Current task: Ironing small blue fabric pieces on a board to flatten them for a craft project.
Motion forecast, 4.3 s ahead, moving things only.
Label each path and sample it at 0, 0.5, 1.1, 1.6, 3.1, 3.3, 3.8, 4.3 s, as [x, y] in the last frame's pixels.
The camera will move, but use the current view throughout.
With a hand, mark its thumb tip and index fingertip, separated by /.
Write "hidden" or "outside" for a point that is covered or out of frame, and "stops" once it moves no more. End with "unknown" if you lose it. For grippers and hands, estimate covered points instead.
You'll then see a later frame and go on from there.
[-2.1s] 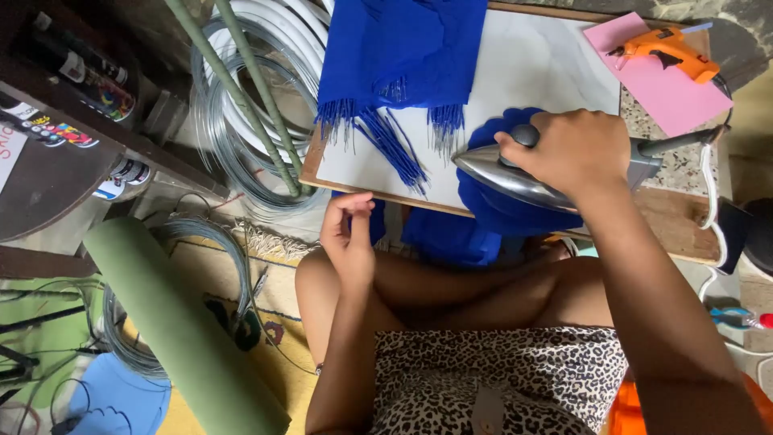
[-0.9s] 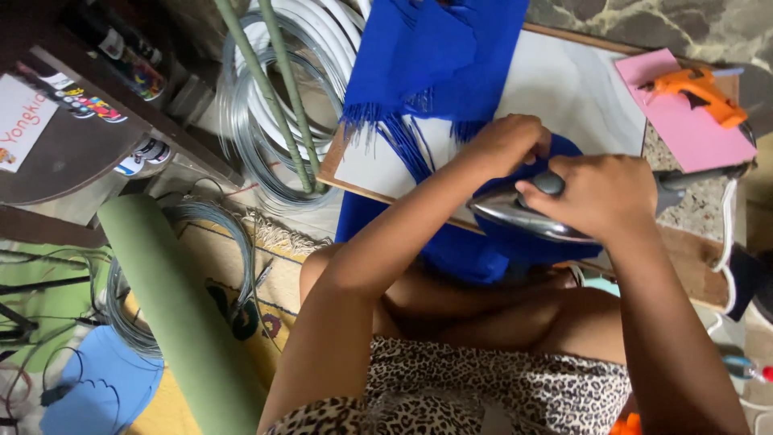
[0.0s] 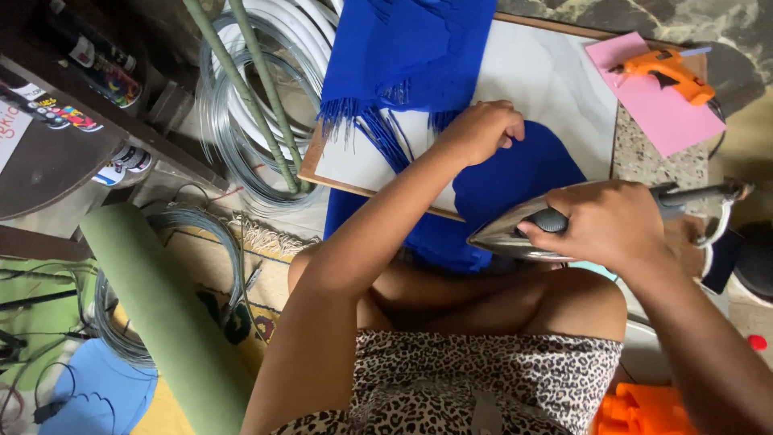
steel clothes iron with dark handle: [565, 226] [611, 158] [553, 166] [567, 145] [658, 162] [660, 161] [627, 180] [554, 206]
blue scalloped fabric petal: [519, 179] [519, 179] [519, 179] [519, 179] [537, 178] [538, 184] [524, 185] [524, 185]
left hand: [500, 141]/[514, 141] [494, 225]/[509, 214] [500, 238]/[511, 210] [502, 238]/[514, 209] [520, 211]/[537, 193] [513, 205]/[536, 204] [493, 149]/[504, 134] [507, 167]/[524, 160]
right hand: [526, 220]/[572, 214] [586, 134]/[654, 123] [530, 134]/[586, 127] [546, 111]/[607, 101] [657, 122]/[718, 130] [661, 123]/[721, 128] [603, 166]/[658, 141] [512, 201]/[558, 173]

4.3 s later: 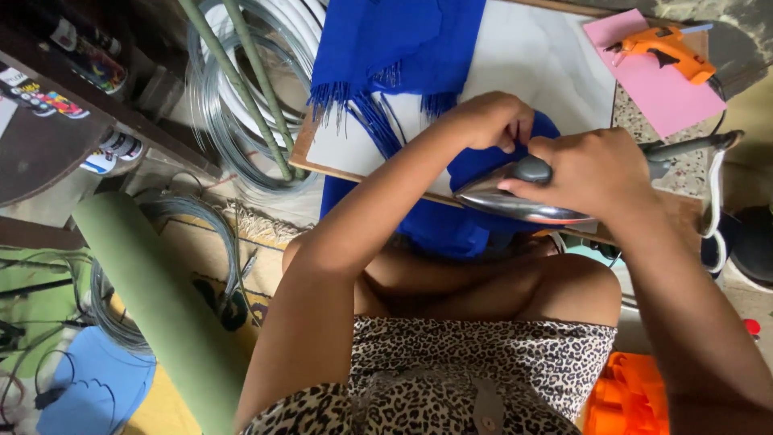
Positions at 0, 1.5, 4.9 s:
steel clothes iron with dark handle: [550, 188] [618, 189] hidden
left hand: [503, 151]/[520, 143] [508, 148]/[523, 138] [507, 109]/[502, 107]
right hand: [506, 183]/[553, 155] [590, 186]/[648, 160] unknown

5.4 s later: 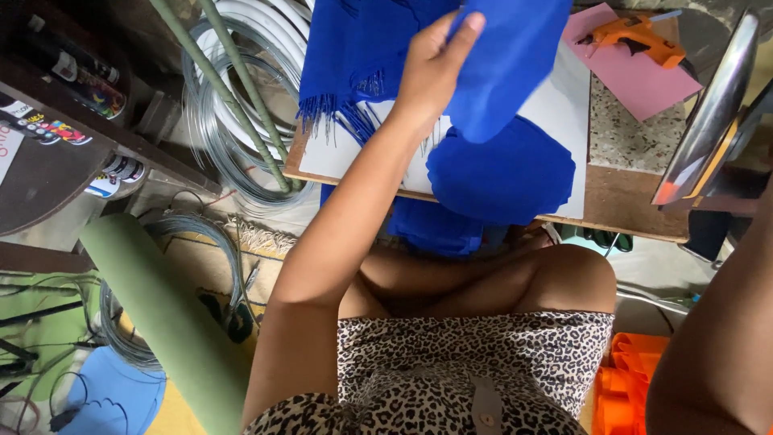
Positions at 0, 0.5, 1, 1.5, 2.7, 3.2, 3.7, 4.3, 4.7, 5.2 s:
steel clothes iron with dark handle: hidden [689, 121] [690, 131] [704, 161] [530, 146] [688, 143] [655, 170] [607, 208] [662, 193] [679, 197]
blue scalloped fabric petal: [507, 58] [500, 158] [519, 70] [508, 67] [508, 67] [508, 67] [508, 67] [508, 67] [508, 67] hidden
blue scalloped fabric petal: [501, 173] [501, 173] [501, 173] [501, 173] [501, 173] [498, 160] [488, 148] [452, 107] outside [526, 66]
left hand: [478, 26]/[483, 9] [488, 119]/[483, 117] [501, 37]/[507, 6] [509, 119]/[504, 123] [465, 209]/[470, 184] [455, 164]/[451, 159] [448, 127]/[451, 121] [411, 89]/[419, 77] [424, 32]/[422, 17] [493, 87]/[501, 73]

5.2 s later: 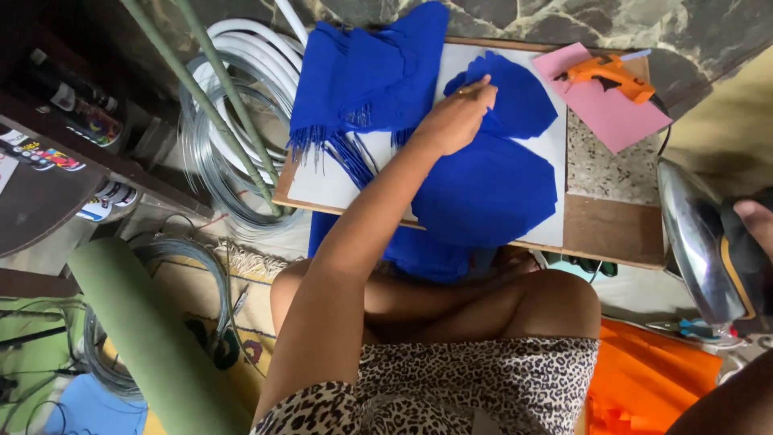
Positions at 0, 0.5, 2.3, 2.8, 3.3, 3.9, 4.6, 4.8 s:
steel clothes iron with dark handle: [656, 220] [672, 224] hidden [683, 213] [521, 194] [501, 200] [502, 210] [503, 215]
blue scalloped fabric petal: [486, 190] [486, 190] [466, 140] [495, 180] [469, 189] stops
left hand: [477, 115]/[485, 102] [464, 222]/[471, 207] [449, 103]/[447, 101] [507, 218]/[505, 190] [478, 139]/[491, 143] [478, 150]/[493, 154] [469, 142]/[488, 153] [469, 143]/[488, 154]

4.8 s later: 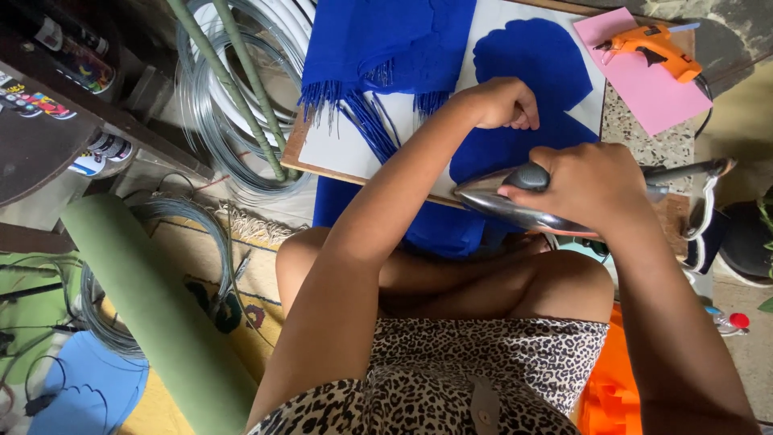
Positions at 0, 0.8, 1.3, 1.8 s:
steel clothes iron with dark handle: [550, 197] [553, 175] [583, 229] [578, 188]
left hand: [511, 116]/[531, 129] [520, 122]/[534, 132] [511, 105]/[525, 110] [487, 148]/[506, 147]
right hand: [504, 195]/[553, 176] [513, 171]/[560, 146] [553, 224]/[602, 201] [545, 181]/[594, 157]

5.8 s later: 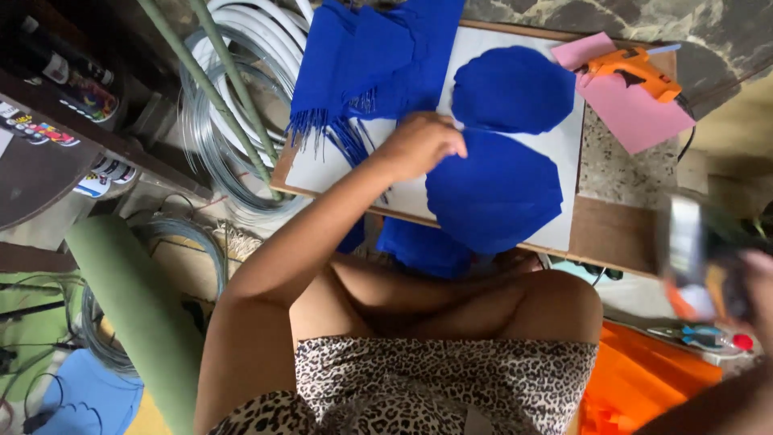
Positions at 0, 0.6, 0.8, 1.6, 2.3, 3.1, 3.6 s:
steel clothes iron with dark handle: [707, 260] [486, 200] [483, 199] [478, 208] [485, 203] [489, 204] [500, 213]
left hand: [452, 145]/[463, 153] [453, 124]/[468, 129] [467, 141]/[474, 152] [465, 161]/[475, 156] [467, 160]/[476, 155] [466, 159]/[471, 158] [469, 158]/[477, 151]
right hand: [724, 267]/[713, 245] [442, 195]/[488, 171] [437, 197]/[482, 168] [442, 206]/[485, 192] [446, 200]/[494, 188] [445, 198]/[494, 185] [456, 209]/[505, 202]

